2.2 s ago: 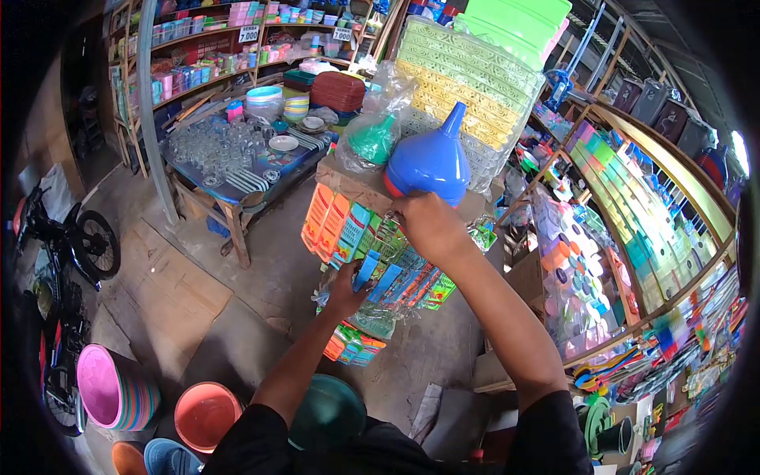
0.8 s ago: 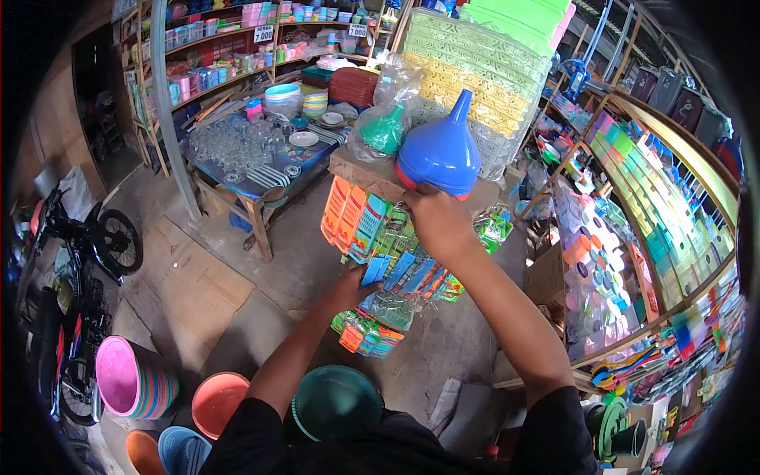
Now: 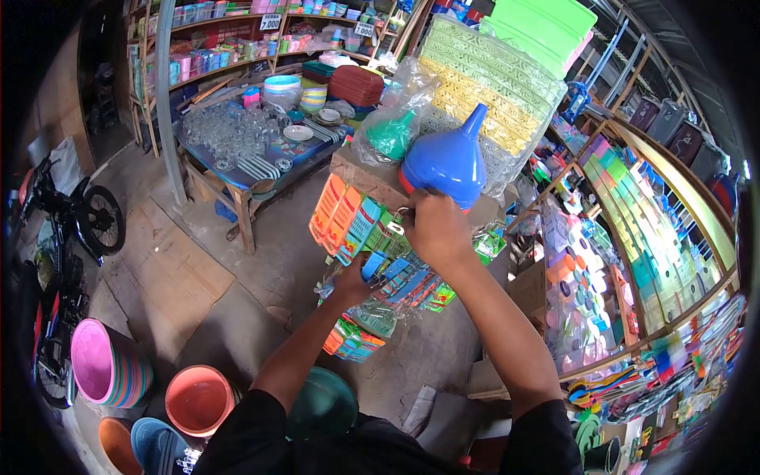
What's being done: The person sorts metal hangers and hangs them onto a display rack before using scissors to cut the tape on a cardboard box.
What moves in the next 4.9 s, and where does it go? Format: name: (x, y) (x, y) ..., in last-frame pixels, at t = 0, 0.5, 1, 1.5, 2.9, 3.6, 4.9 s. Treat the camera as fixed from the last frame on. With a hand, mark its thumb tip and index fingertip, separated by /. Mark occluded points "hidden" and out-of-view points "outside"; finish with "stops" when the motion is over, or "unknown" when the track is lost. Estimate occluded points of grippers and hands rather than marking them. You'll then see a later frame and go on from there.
left hand: (385, 283)/(372, 257) (378, 281)/(373, 264) (379, 290)/(370, 253) (344, 344)/(336, 318) outside outside outside
right hand: (415, 216)/(418, 210) (418, 219)/(416, 210) (382, 278)/(381, 264) (337, 349)/(336, 335) outside/(252, 470) outside/(254, 471) (226, 465)/(226, 467)

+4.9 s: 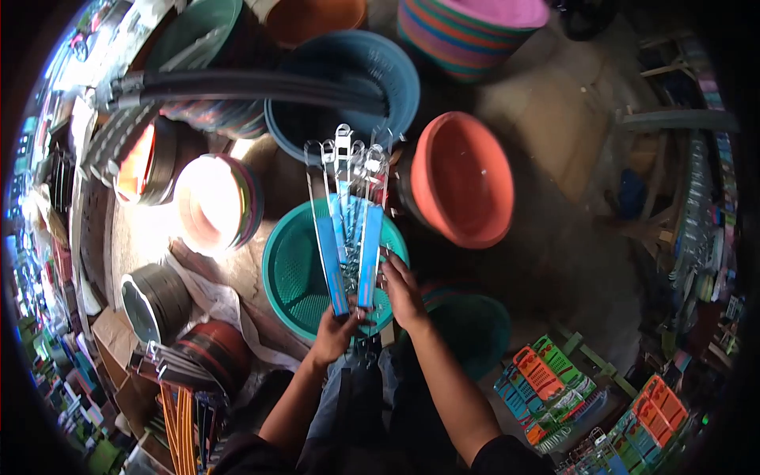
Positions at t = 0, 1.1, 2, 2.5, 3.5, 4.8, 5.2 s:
metal hook hanger with blue label: (372, 235) outside (641, 461) (646, 460) (646, 460) hidden hidden
metal hook hanger with blue label: (328, 243) (644, 441) (641, 457) (640, 459) outside (651, 469) (652, 466)
left hand: (361, 312)/(362, 302) outside/(600, 463) outside/(604, 474) outside/(612, 474) (618, 458)/(626, 442) (625, 445)/(640, 436) (627, 438)/(642, 432)
right hand: (387, 264)/(376, 251) outside (639, 462)/(639, 452) (626, 463)/(629, 460) unknown

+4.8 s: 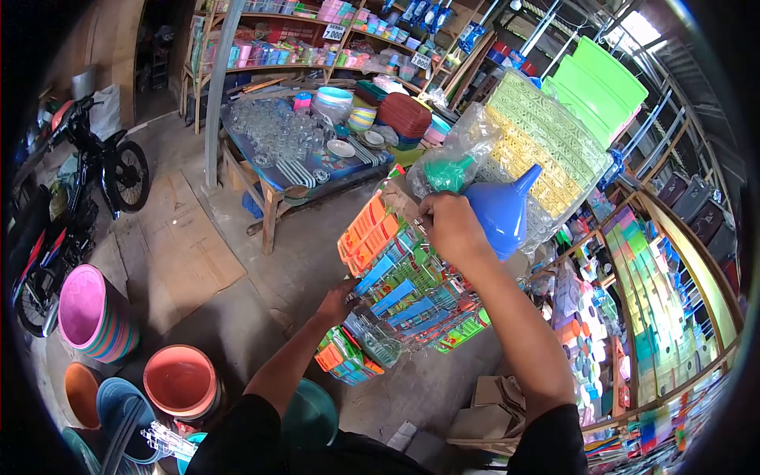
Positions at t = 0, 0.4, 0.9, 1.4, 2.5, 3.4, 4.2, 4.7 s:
left hand: (361, 302)/(360, 280) (358, 298)/(360, 275) (364, 306)/(364, 282) (327, 319)/(328, 290) (226, 473)/(218, 474) (211, 470)/(208, 472) (199, 470)/(195, 468) outside/(206, 474)
right hand: (429, 220)/(426, 213) (425, 220)/(424, 213) (429, 221)/(423, 216) (347, 298)/(342, 287) (237, 474)/(233, 467) (233, 472)/(229, 465) outside/(227, 469) outside

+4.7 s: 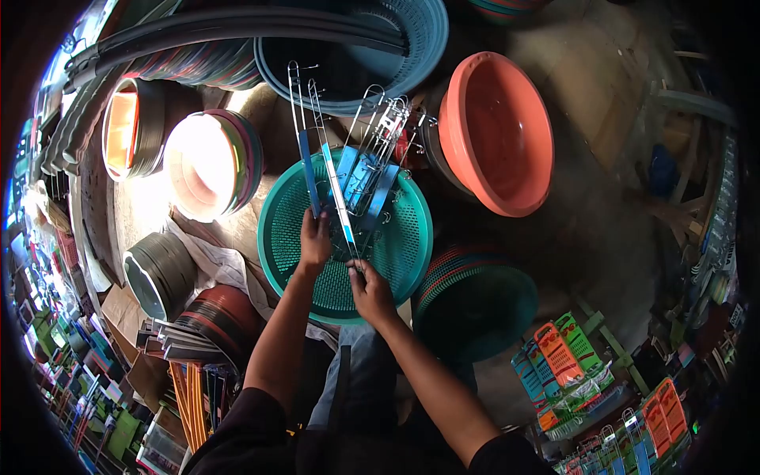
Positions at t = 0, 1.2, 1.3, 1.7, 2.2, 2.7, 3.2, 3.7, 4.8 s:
metal hook hanger with blue label: (336, 190) (373, 220) (423, 241) (651, 377) outside hidden hidden hidden hidden
metal hook hanger with blue label: (308, 166) (304, 188) (354, 186) (632, 248) (650, 437) (676, 434) (663, 438) (662, 440) (668, 454)
left hand: (323, 213)/(326, 206) (356, 260)/(353, 250) (430, 303)/(409, 282) (588, 401)/(596, 378) outside outside outside outside (646, 452)/(655, 444)
right hand: (353, 270)/(352, 265) (402, 324)/(412, 301) (429, 357)/(460, 332) (533, 462)/(571, 439) outside unknown

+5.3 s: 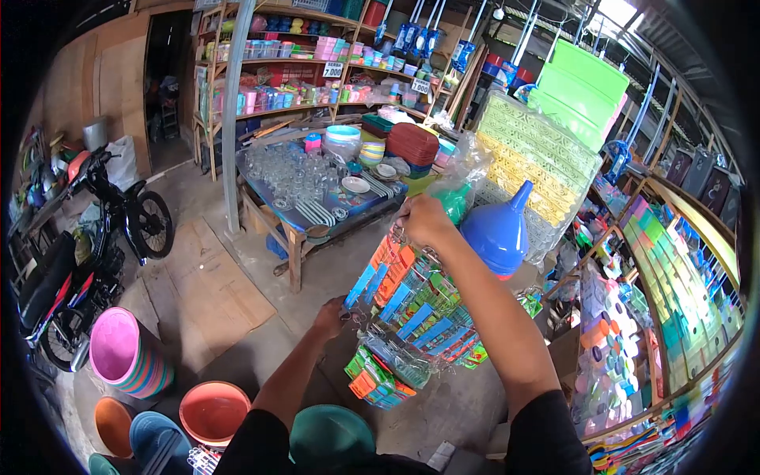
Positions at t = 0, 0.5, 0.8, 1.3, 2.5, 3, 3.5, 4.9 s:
metal hook hanger with blue label: (361, 285) (377, 280) stops
left hand: (357, 317)/(348, 298) (372, 315)/(369, 296) (380, 320)/(370, 302) (376, 318)/(368, 302) (318, 468)/(313, 457) outside outside outside
right hand: (398, 226)/(401, 224) (411, 222)/(407, 217) (411, 223)/(406, 217) (409, 225)/(406, 218) outside/(334, 468) outside outside/(244, 468) (225, 454)/(228, 458)

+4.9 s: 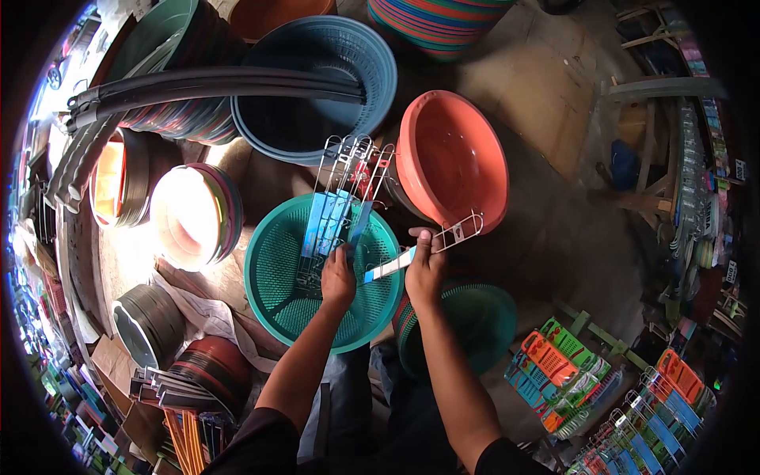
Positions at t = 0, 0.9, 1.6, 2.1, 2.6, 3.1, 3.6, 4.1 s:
metal hook hanger with blue label: (404, 259) (496, 339) (494, 394) (627, 453) hidden outside outside outside
metal hook hanger with blue label: (360, 222) (360, 267) (344, 271) (629, 414) (663, 451) (694, 413) (689, 397) (693, 393)
left hand: (349, 259)/(347, 244) (345, 308)/(339, 289) (352, 315)/(339, 294) (560, 467)/(574, 442) outside/(633, 466) (673, 424)/(685, 416) (671, 403)/(678, 402) (677, 397)/(686, 393)
right hand: (422, 233)/(411, 236) (501, 319)/(522, 312) (525, 363)/(523, 352) (676, 421)/(662, 407) unknown

